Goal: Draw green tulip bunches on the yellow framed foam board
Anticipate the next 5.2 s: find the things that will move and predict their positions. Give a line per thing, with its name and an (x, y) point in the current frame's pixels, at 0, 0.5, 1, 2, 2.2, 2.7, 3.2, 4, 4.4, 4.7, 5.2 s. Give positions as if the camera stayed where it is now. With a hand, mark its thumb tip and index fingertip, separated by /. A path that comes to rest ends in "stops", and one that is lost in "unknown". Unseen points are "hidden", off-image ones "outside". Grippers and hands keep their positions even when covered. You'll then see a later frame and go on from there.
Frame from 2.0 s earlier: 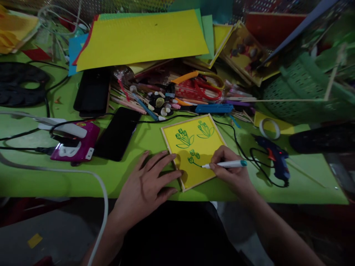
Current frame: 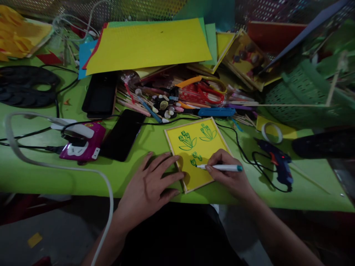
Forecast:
white marker with green end: (220, 168) (224, 168) (229, 169) (231, 168) (230, 169) (228, 166) (227, 160) (231, 152) stops
right hand: (206, 166)/(211, 169) (209, 167)/(216, 169) (214, 167)/(222, 170) (215, 166)/(221, 169) (214, 167)/(220, 170) (213, 165)/(219, 164) (216, 161)/(216, 155) (224, 150)/(222, 149) stops

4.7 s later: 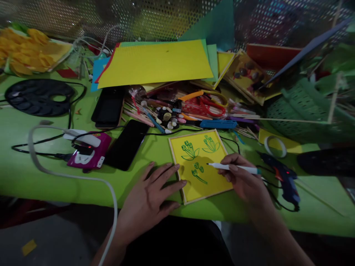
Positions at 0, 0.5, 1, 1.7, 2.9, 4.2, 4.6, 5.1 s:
white marker with green end: (234, 168) (234, 167) (233, 168) (231, 170) (230, 169) (227, 171) (223, 173) (223, 171)
right hand: (227, 165)/(224, 164) (228, 165)/(224, 163) (227, 166)/(223, 163) (223, 167)/(220, 164) (222, 168)/(220, 165) (212, 170)/(214, 168) (210, 172)/(216, 171) (209, 171)/(210, 166)

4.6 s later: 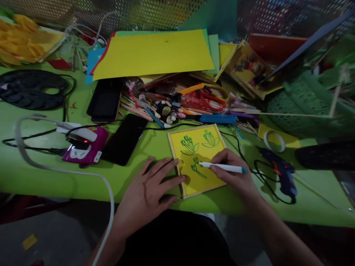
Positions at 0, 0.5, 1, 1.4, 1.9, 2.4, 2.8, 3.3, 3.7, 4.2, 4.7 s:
right hand: (209, 166)/(215, 165) (208, 166)/(210, 160) (210, 167)/(215, 165) (209, 166)/(217, 166) (208, 166)/(216, 167) (207, 166)/(215, 166) (208, 165)/(214, 167) (209, 167)/(216, 168) (213, 170)/(220, 172) (215, 169)/(221, 170) (210, 164)/(217, 165)

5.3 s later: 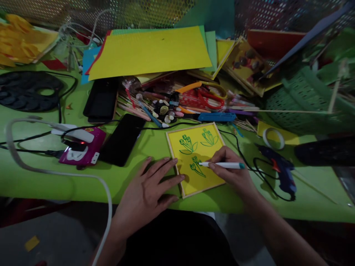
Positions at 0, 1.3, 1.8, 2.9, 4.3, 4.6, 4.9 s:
white marker with green end: (222, 165) (226, 167) (227, 171) (226, 165) (227, 164) (227, 164) (229, 166)
right hand: (208, 163)/(215, 165) (211, 167)/(219, 168) (212, 171)/(221, 174) (212, 165)/(220, 165) (212, 163)/(221, 164) (212, 163)/(221, 165) (214, 166)/(222, 168)

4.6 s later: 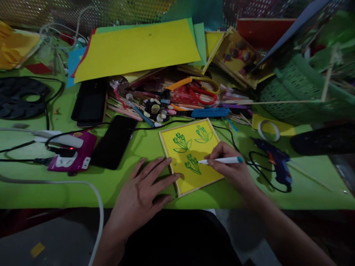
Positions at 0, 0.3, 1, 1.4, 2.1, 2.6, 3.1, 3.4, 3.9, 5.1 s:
white marker with green end: (221, 160) (223, 162) (225, 165) (224, 162) (222, 160) (222, 159) (225, 159) (229, 160) (237, 161) (239, 161)
left hand: (164, 190)/(179, 176) (166, 190)/(179, 176) (167, 190)/(180, 176) (167, 190)/(179, 175) (166, 191)/(177, 172) (167, 192)/(179, 173) (169, 192)/(177, 174) (168, 191)/(176, 173) (168, 189)/(175, 171) (167, 188)/(174, 170)
right hand: (206, 161)/(215, 161) (208, 163)/(216, 165) (210, 165)/(218, 166) (211, 161)/(216, 160) (208, 161)/(212, 159) (209, 161)/(211, 157) (218, 159)/(216, 157) (222, 159)/(218, 157) (232, 159)/(227, 156) (234, 158)/(230, 156)

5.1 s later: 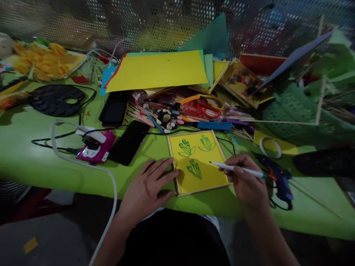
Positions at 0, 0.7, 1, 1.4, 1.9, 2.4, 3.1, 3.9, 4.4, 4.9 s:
white marker with green end: (237, 169) (226, 174) (223, 179) (222, 179) (221, 180) (219, 180) (210, 179) (212, 181) (221, 180) (225, 179)
right hand: (233, 166)/(230, 164) (215, 174)/(214, 171) (209, 178)/(214, 178) (208, 177)/(214, 179) (208, 178)/(213, 180) (206, 178)/(212, 180) (197, 180)/(200, 180) (199, 181)/(204, 182) (209, 179)/(214, 183) (212, 176)/(219, 181)

